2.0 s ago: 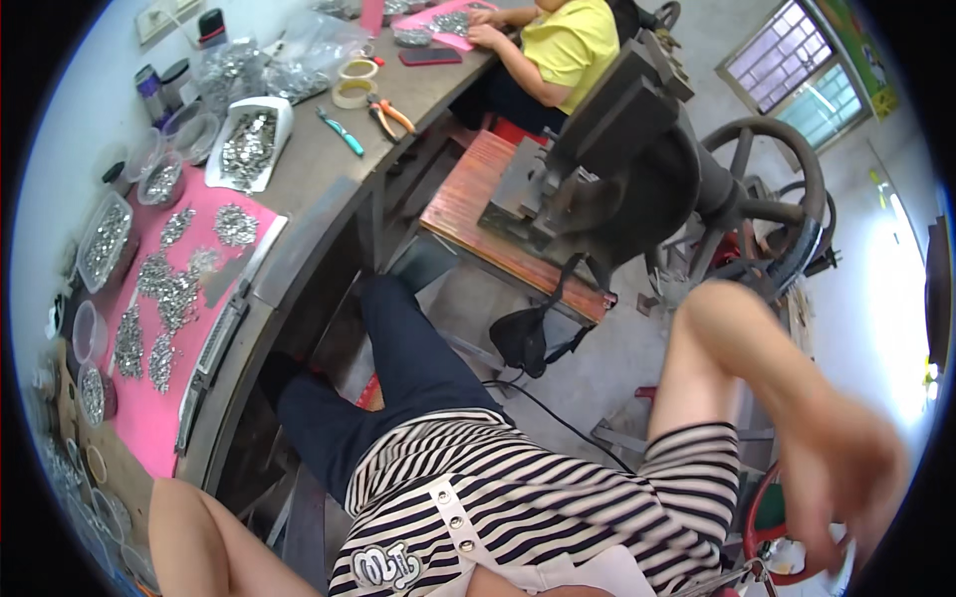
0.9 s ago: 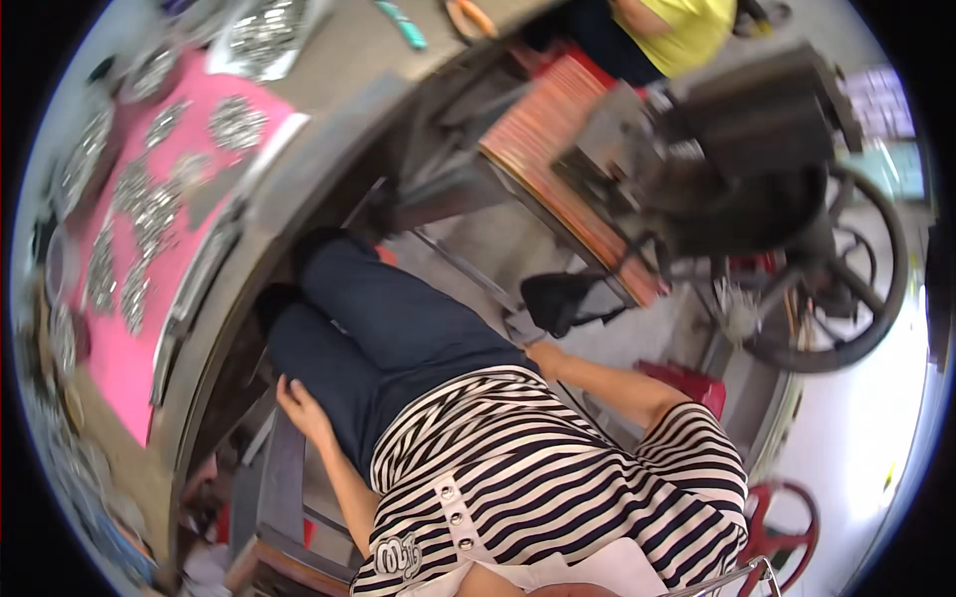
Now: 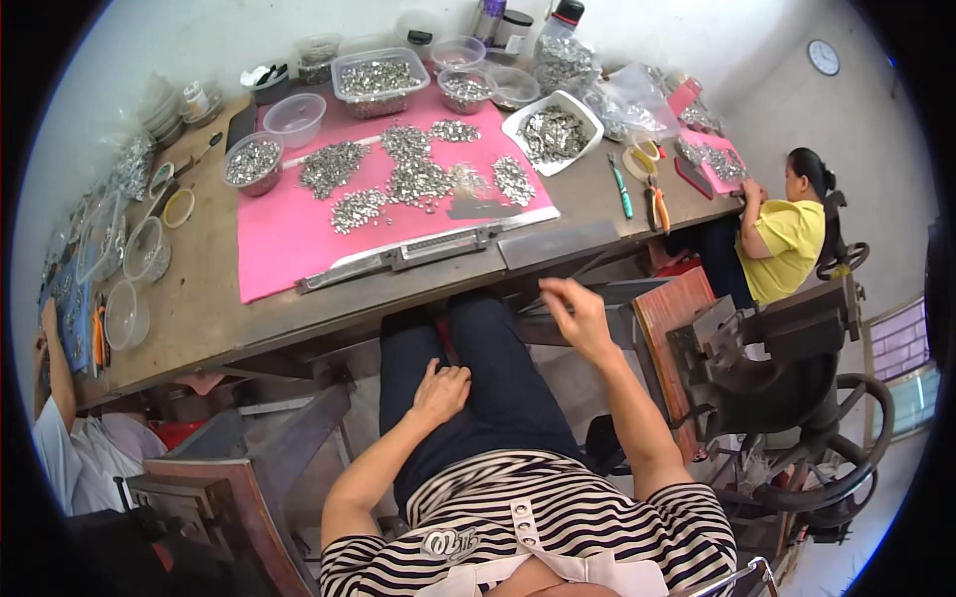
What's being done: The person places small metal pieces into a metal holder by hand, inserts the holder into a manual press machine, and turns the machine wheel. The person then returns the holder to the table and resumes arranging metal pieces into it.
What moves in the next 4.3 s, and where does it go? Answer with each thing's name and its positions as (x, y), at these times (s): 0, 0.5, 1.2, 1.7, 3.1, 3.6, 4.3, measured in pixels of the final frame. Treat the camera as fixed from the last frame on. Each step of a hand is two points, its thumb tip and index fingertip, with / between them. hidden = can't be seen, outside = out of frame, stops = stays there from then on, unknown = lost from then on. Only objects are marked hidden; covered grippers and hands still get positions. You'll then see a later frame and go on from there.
left hand: (467, 384)/(464, 377) (452, 347)/(453, 330) (406, 277)/(389, 253) (409, 284)/(391, 255) (370, 240)/(358, 234) (373, 235)/(372, 230) (375, 233)/(373, 228)
right hand: (549, 299)/(546, 287) (549, 231)/(544, 224) (477, 253)/(487, 223) (533, 214)/(534, 202) (429, 216)/(425, 206) (400, 222)/(399, 216) (397, 219)/(400, 213)

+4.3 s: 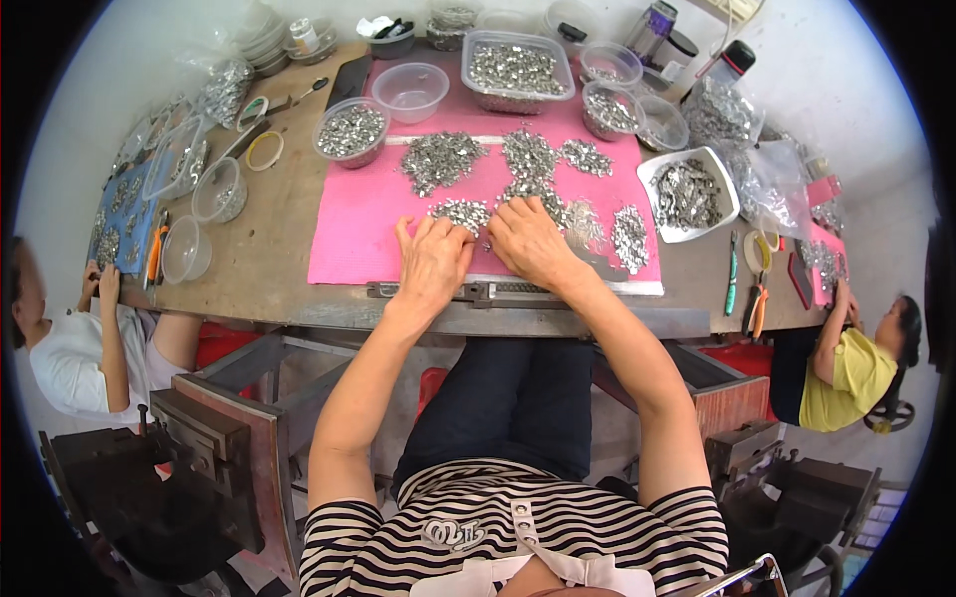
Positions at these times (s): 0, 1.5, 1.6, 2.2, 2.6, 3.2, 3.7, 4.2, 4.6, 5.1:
left hand: (466, 246)/(466, 241) (473, 280)/(472, 251) (454, 257)/(456, 238) (455, 247)/(453, 241) (465, 258)/(466, 252) (503, 293)/(503, 286) (468, 272)/(470, 242) (460, 252)/(460, 247) (464, 254)/(463, 249) (512, 290)/(510, 284)
right hand: (495, 239)/(499, 233) (520, 261)/(500, 242) (512, 250)/(497, 235) (490, 234)/(493, 229) (521, 289)/(527, 284) (522, 269)/(520, 261) (488, 237)/(494, 234) (498, 247)/(498, 240) (524, 254)/(525, 248) (530, 290)/(535, 284)

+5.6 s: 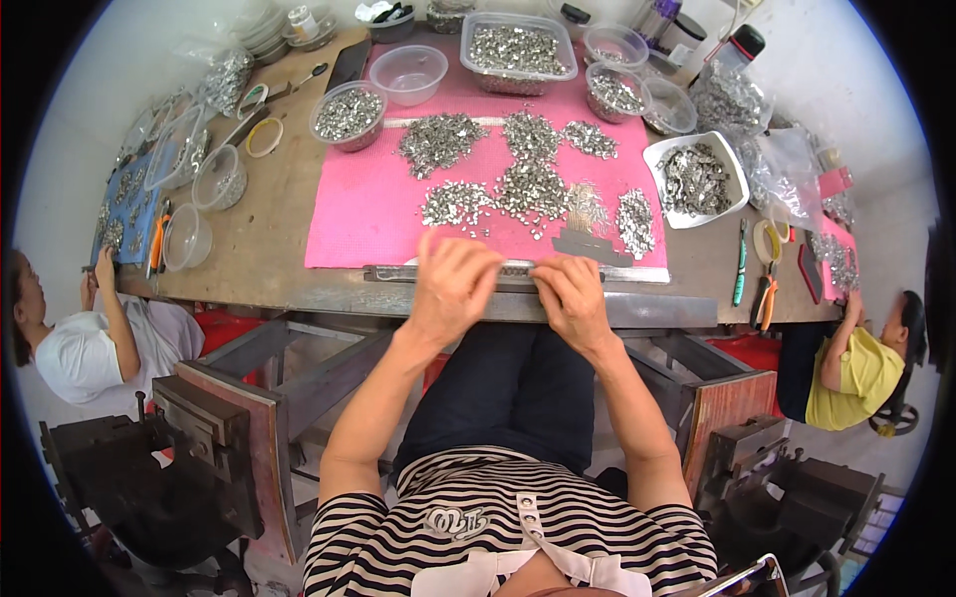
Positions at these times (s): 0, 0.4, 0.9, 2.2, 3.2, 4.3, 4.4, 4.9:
left hand: (495, 266)/(495, 258) (463, 231)/(462, 225) (465, 236)/(466, 229) (453, 239)/(451, 236) (530, 276)/(529, 269) (486, 298)/(470, 278) (487, 299)/(471, 282) (490, 297)/(477, 281)
right hand: (538, 276)/(537, 270) (497, 214)/(498, 210) (519, 227)/(522, 223) (488, 241)/(486, 236) (553, 277)/(557, 272) (564, 299)/(579, 279) stops

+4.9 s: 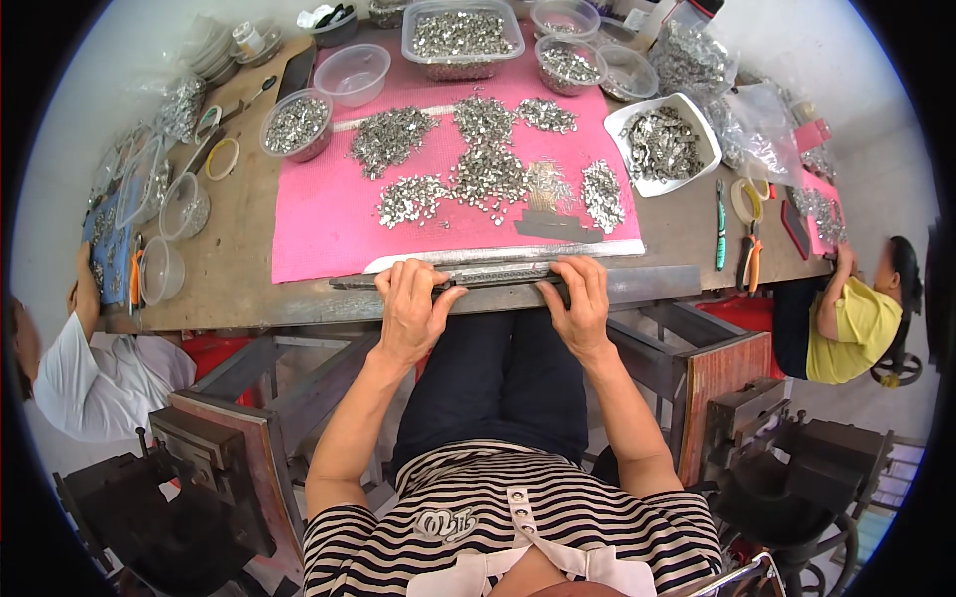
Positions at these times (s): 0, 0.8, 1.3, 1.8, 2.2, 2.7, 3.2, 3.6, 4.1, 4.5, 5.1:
left hand: (460, 290)/(443, 276) (466, 252)/(468, 227) (471, 225)/(465, 221) (475, 213)/(467, 209) (478, 211)/(477, 208) (475, 210)/(475, 202) (482, 220)/(476, 218) (484, 220)/(478, 216) (460, 255)/(458, 249) (463, 265)/(462, 254) (467, 258)/(463, 244)
right hand: (543, 281)/(555, 262) (520, 227)/(520, 218) (508, 227)/(512, 220) (513, 227)/(516, 221) (516, 220)/(519, 215) (514, 217)/(519, 213) (528, 231)/(532, 226) (523, 234)/(527, 230) (499, 254)/(503, 248) (487, 263)/(486, 256) (514, 226)/(513, 220)

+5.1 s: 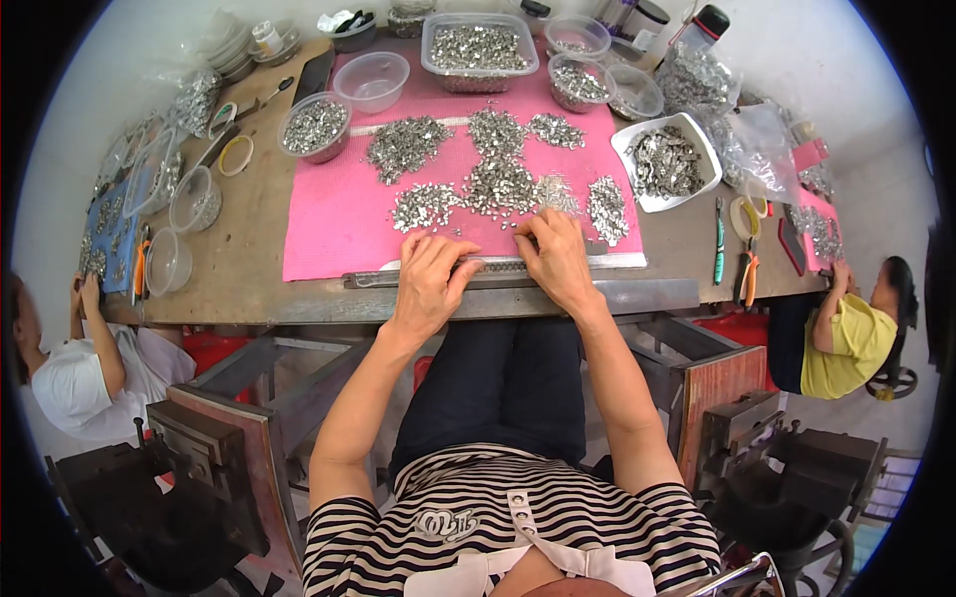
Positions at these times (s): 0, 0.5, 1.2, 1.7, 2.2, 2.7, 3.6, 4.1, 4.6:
left hand: (476, 264)/(473, 251) (509, 324)/(528, 313) outside/(642, 565) (487, 549)/(531, 539) (490, 233)/(492, 197) (466, 242)/(470, 233) (484, 246)/(479, 239) (496, 266)/(493, 255) (492, 230)/(490, 224)
right hand: (521, 236)/(521, 230) (500, 271)/(500, 264) (515, 228)/(517, 222) (509, 255)/(512, 252) (507, 262)/(504, 253) (534, 249)/(518, 235) (521, 238)/(526, 233) (515, 266)/(516, 258) (517, 234)/(520, 230)

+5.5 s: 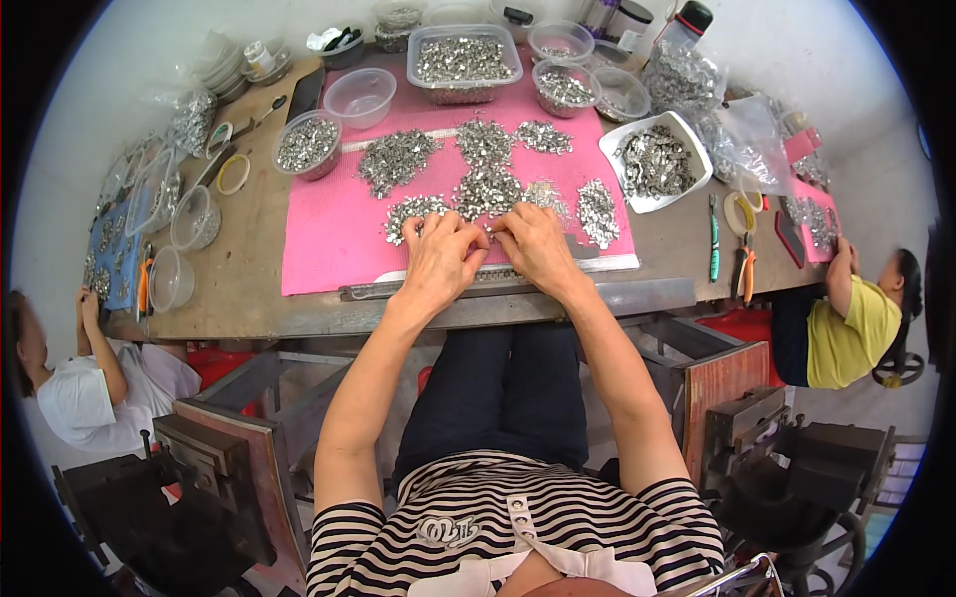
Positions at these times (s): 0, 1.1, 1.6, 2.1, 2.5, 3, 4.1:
left hand: (480, 248)/(478, 242) (500, 276)/(499, 268) (509, 281)/(502, 268) (508, 278)/(503, 267) (509, 277)/(503, 266) (508, 278)/(502, 267) (499, 274)/(501, 266)
right hand: (499, 233)/(501, 229) (523, 273)/(526, 268) (513, 237)/(512, 232) (506, 230)/(507, 225) (529, 265)/(532, 258) (524, 267)/(526, 260) (531, 273)/(539, 268)

